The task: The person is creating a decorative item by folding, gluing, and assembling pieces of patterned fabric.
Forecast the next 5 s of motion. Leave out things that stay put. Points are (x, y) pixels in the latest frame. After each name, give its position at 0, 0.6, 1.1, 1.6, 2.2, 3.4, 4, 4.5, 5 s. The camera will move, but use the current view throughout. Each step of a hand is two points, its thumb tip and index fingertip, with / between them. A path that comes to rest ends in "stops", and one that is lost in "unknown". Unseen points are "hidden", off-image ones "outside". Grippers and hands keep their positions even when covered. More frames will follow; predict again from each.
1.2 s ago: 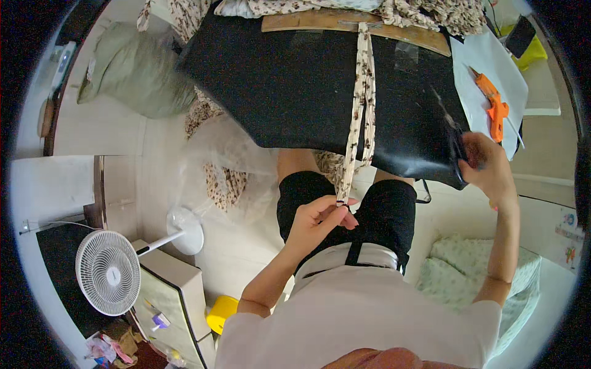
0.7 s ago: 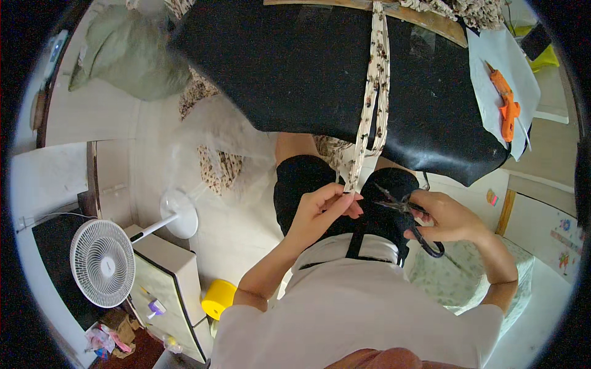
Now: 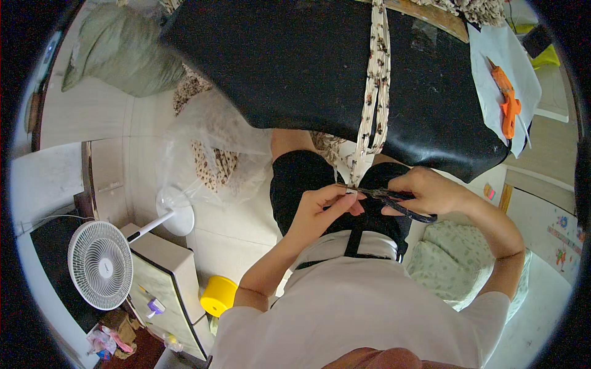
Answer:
black-handled scissors: (390, 198) (395, 192) (477, 218) (473, 81) (480, 97) stops
long floral fabric strip: (376, 97) (383, 75) stops
ruffled floral fabric scrunchie: hidden hidden hidden hidden outside (419, 191) (431, 173) (409, 183) (408, 179)
left hand: (352, 198)/(360, 197) (350, 212)/(353, 207) (367, 182)/(369, 177) (327, 188)/(325, 178) (336, 189)/(331, 185) (412, 178)/(415, 162) (399, 161)/(415, 140) (426, 191)/(421, 175) (398, 162)/(406, 137)
right hand: (388, 214)/(407, 202) (396, 204)/(408, 200) (472, 229)/(478, 228) (471, 73)/(476, 67) outside (453, 156)/(439, 159) (490, 148)/(469, 154) (434, 166)/(434, 162) (441, 152)/(431, 140)

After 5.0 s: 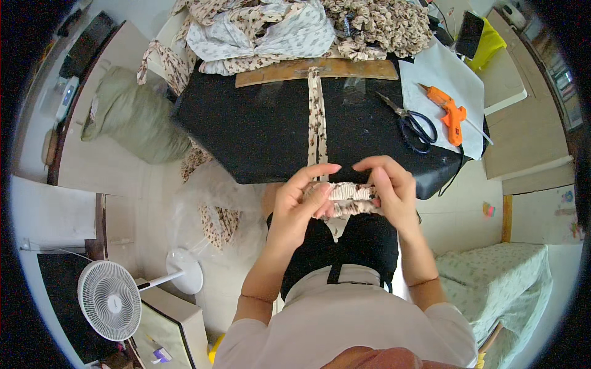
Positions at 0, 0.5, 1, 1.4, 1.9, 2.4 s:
ruffled floral fabric scrunchie: (345, 199) (346, 197) (375, 173) (371, 172) (374, 168) (380, 160)
large cream floral fabric piece: hidden hidden (243, 26) outside (104, 36) (68, 168)
left hand: (332, 187)/(338, 170) (336, 181)/(350, 172) (247, 56)/(251, 46) outside unknown
right hand: (367, 172)/(360, 166) (365, 195)/(365, 183) (378, 168)/(385, 166) (373, 168)/(379, 162) (374, 162)/(379, 160) (384, 153)/(385, 151)

